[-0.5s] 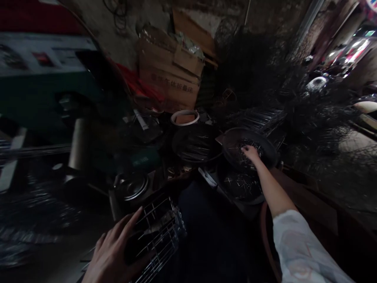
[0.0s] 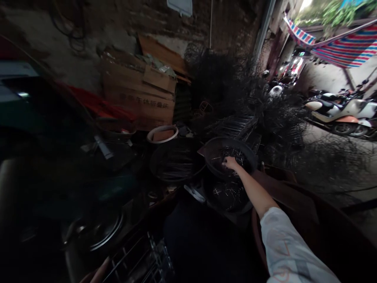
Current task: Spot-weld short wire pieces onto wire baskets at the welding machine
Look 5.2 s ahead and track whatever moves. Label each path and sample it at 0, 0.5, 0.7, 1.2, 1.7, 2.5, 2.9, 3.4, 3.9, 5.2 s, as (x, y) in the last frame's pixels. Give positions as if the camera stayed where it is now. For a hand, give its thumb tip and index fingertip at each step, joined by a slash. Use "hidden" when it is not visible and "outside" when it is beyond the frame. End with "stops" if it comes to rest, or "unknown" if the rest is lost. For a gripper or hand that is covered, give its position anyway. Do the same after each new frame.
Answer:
small rectangular wire basket: outside outside outside outside outside outside outside outside outside (30, 282)
bunch of short wire pieces: (224, 164) (225, 161) (197, 174) (100, 272) outside outside (81, 276) (79, 275) (74, 261) (111, 225)
right hand: (221, 161)/(222, 161) (219, 162)/(223, 165) (196, 180)/(201, 178) (102, 276)/(109, 268) outside outside (74, 280)/outside (69, 282)/outside (59, 268)/(46, 271) (102, 231)/(111, 226)

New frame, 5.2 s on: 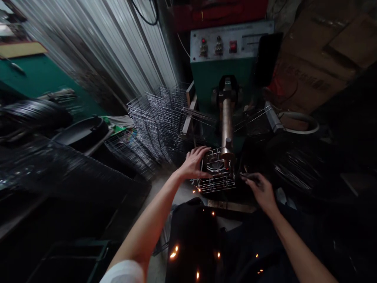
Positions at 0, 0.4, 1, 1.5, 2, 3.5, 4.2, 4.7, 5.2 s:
small rectangular wire basket: (213, 171) (212, 171) (237, 192) (246, 190) (245, 183) (244, 176) (235, 173) (234, 169) (236, 172)
bunch of short wire pieces: (251, 178) (268, 203) (235, 203) (234, 195) (234, 189) (234, 183) (234, 179) (236, 170) (252, 176)
left hand: (208, 178)/(209, 149) (195, 185)/(190, 161) (220, 206)/(214, 172) (232, 202)/(223, 175) (234, 197)/(226, 177) (229, 183)/(224, 167) (227, 177)/(221, 161) (227, 174)/(221, 157) (216, 194)/(210, 166)
right hand: (247, 179)/(247, 178) (259, 199)/(262, 201) (228, 205)/(225, 206) (239, 203)/(227, 196) (238, 196)/(228, 191) (230, 179)/(229, 178) (231, 173)/(229, 169) (231, 169)/(231, 166) (247, 179)/(250, 175)

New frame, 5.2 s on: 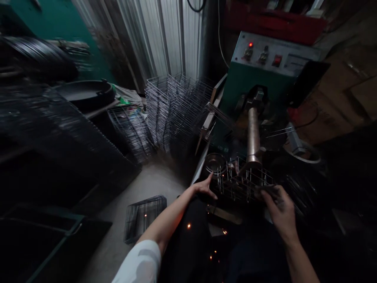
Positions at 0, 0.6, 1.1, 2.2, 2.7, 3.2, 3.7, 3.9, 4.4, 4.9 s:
small rectangular wire basket: (240, 181) (224, 173) (223, 188) (252, 207) (257, 197) (254, 194) (250, 188) (248, 187) (250, 187) (244, 187)
bunch of short wire pieces: (267, 190) (263, 209) (246, 247) (241, 207) (244, 200) (244, 198) (245, 190) (248, 190) (249, 193) (249, 190)
left hand: (217, 197)/(215, 167) (208, 184)/(204, 160) (202, 203)/(194, 173) (236, 215)/(234, 190) (241, 207)/(235, 184) (241, 203)/(236, 181) (239, 189)/(234, 171) (237, 191)/(231, 169) (238, 191)/(230, 169) (238, 190)/(228, 168)
right hand: (262, 191)/(263, 188) (263, 208)/(263, 205) (252, 262)/(240, 249) (244, 217)/(234, 205) (248, 207)/(236, 198) (249, 203)/(237, 194) (246, 188)/(242, 186) (246, 187)/(245, 185) (244, 188)/(244, 184) (244, 187)/(247, 182)

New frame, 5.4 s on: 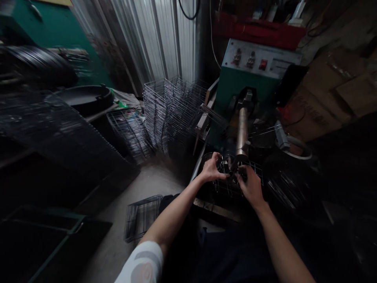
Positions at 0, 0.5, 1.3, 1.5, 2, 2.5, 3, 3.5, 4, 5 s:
small rectangular wire basket: (236, 175) (229, 173) (228, 176) (218, 184) (240, 199) (249, 189) (246, 187) (243, 181) (239, 176) (240, 175)
bunch of short wire pieces: (241, 175) (246, 182) (255, 195) (233, 201) (231, 201) (235, 192) (235, 190) hidden hidden hidden
right hand: (238, 174)/(238, 170) (237, 172)/(238, 170) (258, 202)/(255, 196) (249, 222)/(240, 210) (234, 208)/(224, 199) (237, 197)/(230, 191) (236, 193)/(231, 189) (236, 179)/(235, 177) (237, 173)/(237, 166) (294, 225)/(293, 224)

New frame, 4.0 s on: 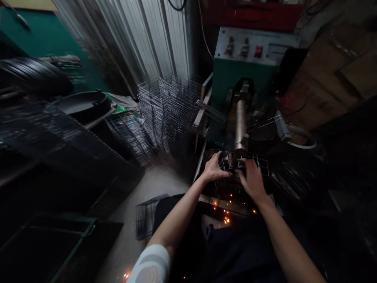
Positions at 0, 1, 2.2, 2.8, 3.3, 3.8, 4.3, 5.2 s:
small rectangular wire basket: (240, 171) (241, 169) hidden (242, 193) (239, 194) (231, 192) (231, 190) (228, 178)
bunch of short wire pieces: hidden hidden (323, 270) outside (312, 220) (247, 204) (236, 198) (235, 182)
right hand: (237, 168)/(237, 161) (299, 215)/(298, 214) (319, 265)/(320, 269) (315, 273)/(318, 279) (312, 226)/(310, 226) (248, 208)/(242, 205) (243, 202)/(232, 197) (238, 185)/(230, 181)

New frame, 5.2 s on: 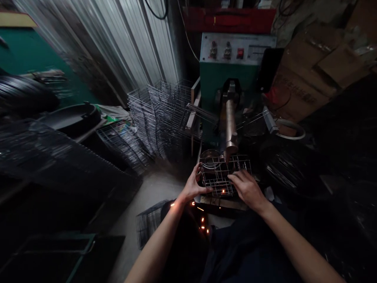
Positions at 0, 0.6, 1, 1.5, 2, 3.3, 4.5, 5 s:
small rectangular wire basket: (224, 175) (221, 165) (222, 163) (226, 202) (231, 192) (228, 171) hidden (224, 196)
bunch of short wire pieces: (231, 177) (232, 163) (247, 170) (253, 186) (230, 194) (231, 172) (257, 172) (232, 199)
left hand: (212, 188)/(201, 161) (211, 172)/(202, 150) (209, 183)/(200, 156) (211, 209)/(212, 179) (224, 198)/(220, 170) (223, 176)/(216, 153) unknown
right hand: (234, 180)/(226, 177) (231, 163)/(231, 164) (243, 170)/(242, 169) (253, 189)/(254, 189) (232, 197)/(227, 193) (233, 174)/(230, 172) (253, 177)/(257, 178) (232, 199)/(229, 201)

